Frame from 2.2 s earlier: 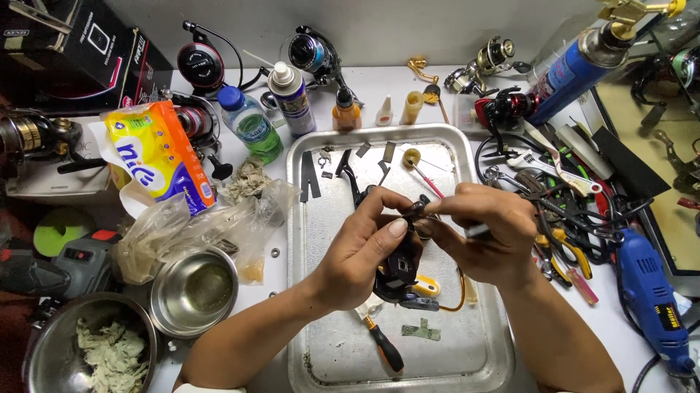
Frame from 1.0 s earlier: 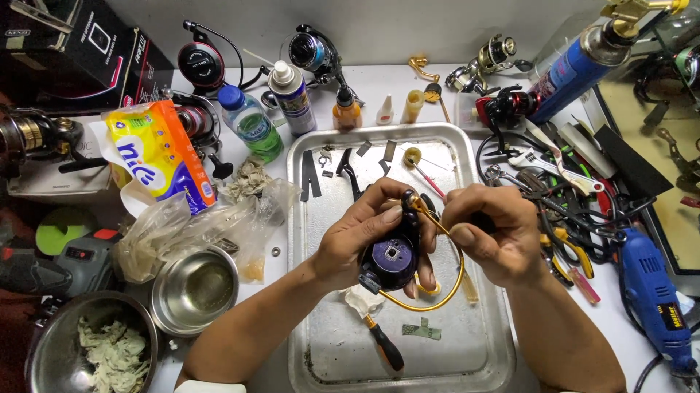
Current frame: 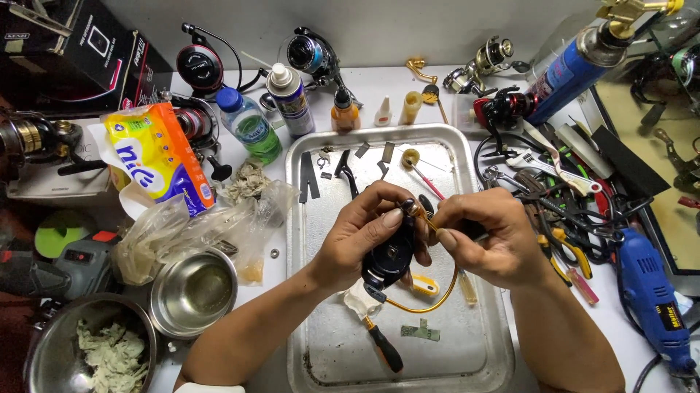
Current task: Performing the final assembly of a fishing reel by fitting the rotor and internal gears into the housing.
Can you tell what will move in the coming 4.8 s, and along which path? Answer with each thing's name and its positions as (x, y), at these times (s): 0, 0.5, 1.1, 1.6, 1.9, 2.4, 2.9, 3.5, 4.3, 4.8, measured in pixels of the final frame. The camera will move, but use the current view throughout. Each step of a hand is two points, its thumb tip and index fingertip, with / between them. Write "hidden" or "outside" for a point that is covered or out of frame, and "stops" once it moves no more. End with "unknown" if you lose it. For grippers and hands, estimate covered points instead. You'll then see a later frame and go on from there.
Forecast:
dark purple reel rotor with gold bail wire: (392, 253) (399, 254) (395, 247) (399, 252) (400, 254) (400, 254) (399, 252) (396, 248) (394, 245) (402, 211)
small folded piece of sandpaper: (472, 228) (470, 215) (472, 216) (469, 215) (467, 217) (465, 218) (463, 218) (459, 213) (461, 215) (459, 195)
left hand: (395, 213)/(416, 206) (398, 218)/(413, 203) (392, 206)/(410, 191) (397, 215)/(414, 200) (400, 220)/(417, 204) (400, 220)/(417, 204) (399, 219)/(416, 204) (401, 218)/(410, 199) (393, 211)/(407, 192) (431, 259)/(410, 171)
right hand: (437, 235)/(430, 242) (435, 212)/(432, 226) (434, 212)/(430, 225) (432, 212)/(429, 227) (430, 213)/(426, 226) (425, 217)/(424, 227) (424, 215)/(423, 225) (422, 207)/(419, 211) (421, 205)/(423, 213) (428, 179)/(429, 190)

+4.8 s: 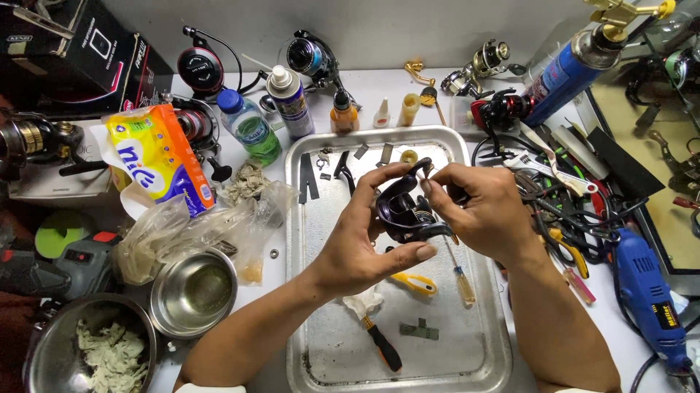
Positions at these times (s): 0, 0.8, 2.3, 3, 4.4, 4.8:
dark purple reel rotor with gold bail wire: (401, 210) (387, 206) (385, 199) (371, 188) (370, 256) (367, 263)
small folded piece of sandpaper: (457, 194) (476, 212) (473, 206) (473, 220) hidden hidden
left hand: (430, 257)/(410, 170) (379, 204)/(392, 161) (411, 229)/(383, 151) (391, 207)/(385, 162) (390, 285)/(389, 232) (390, 293)/(384, 234)
right hand: (427, 178)/(428, 190) (437, 200)/(440, 221) (425, 202)/(430, 185) (425, 233)/(431, 205) (420, 257)/(430, 259) (420, 260)/(431, 263)

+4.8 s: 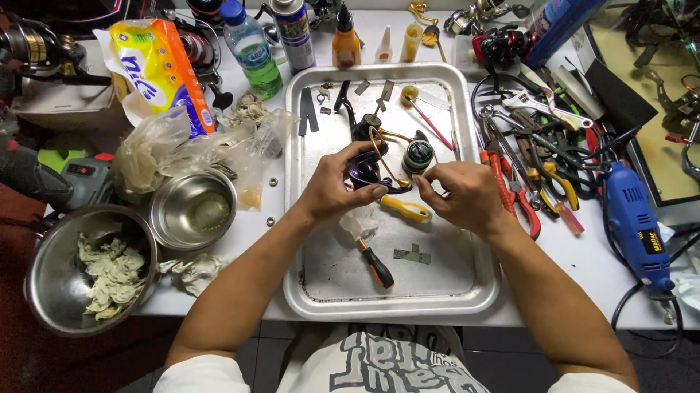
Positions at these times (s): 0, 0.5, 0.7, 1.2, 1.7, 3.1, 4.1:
small folded piece of sandpaper: hidden hidden hidden hidden (447, 203) (418, 187) (416, 180)
left hand: (386, 195)/(382, 147) (385, 195)/(382, 147) (383, 195)/(382, 147) (387, 180)/(376, 146) (394, 193)/(385, 156) (398, 198)/(365, 124) (373, 200)/(380, 137)
right hand: (416, 178)/(427, 184) (417, 180)/(428, 186) (416, 180)/(427, 187) (412, 198)/(409, 173) (413, 189)/(414, 179) (428, 174)/(422, 163) (422, 179)/(420, 173)

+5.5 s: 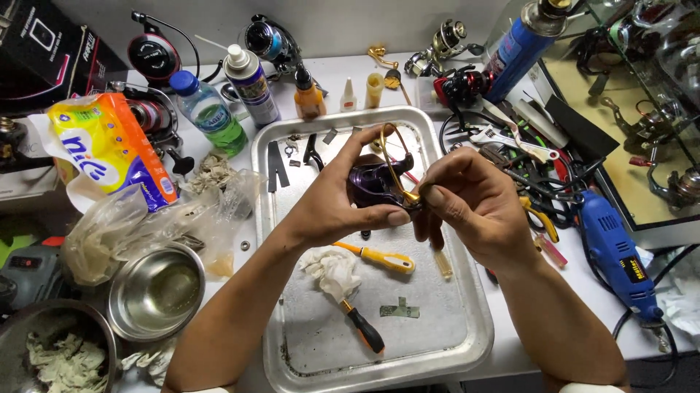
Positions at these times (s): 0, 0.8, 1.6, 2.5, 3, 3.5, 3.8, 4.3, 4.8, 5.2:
dark purple reel rotor with gold bail wire: (375, 186) (365, 184) (367, 195) (373, 207) (369, 206) (364, 197) (358, 187) (355, 182) (359, 184) (358, 187)
small folded piece of sandpaper: (419, 199) (417, 208) (451, 224) (433, 237) (452, 222) (458, 208) (455, 173) (461, 169) (423, 184) (421, 187)
left hand: (399, 216)/(389, 125) (396, 221)/(383, 133) (409, 239)/(373, 122) (418, 239)/(387, 136) (413, 236)/(381, 131) (409, 233)/(369, 123) (398, 226)/(362, 122) (392, 209)/(369, 135) (399, 197)/(364, 126) (399, 201)/(360, 125)
right hand: (433, 193)/(427, 184) (457, 207)/(429, 204) (466, 224)/(459, 203) (444, 234)/(434, 205) (466, 226)/(461, 203) (470, 210)/(465, 198) (470, 186)/(459, 161) (464, 178)/(465, 165) (432, 184)/(428, 181) (435, 189)/(426, 185)

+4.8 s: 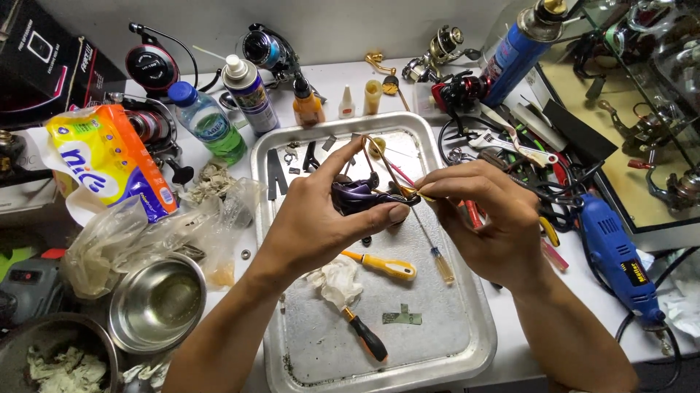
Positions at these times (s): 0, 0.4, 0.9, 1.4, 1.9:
left hand: (398, 210)/(362, 136) (398, 213)/(358, 135) (400, 215)/(353, 129) (399, 210)/(345, 128) (402, 209)/(338, 123)

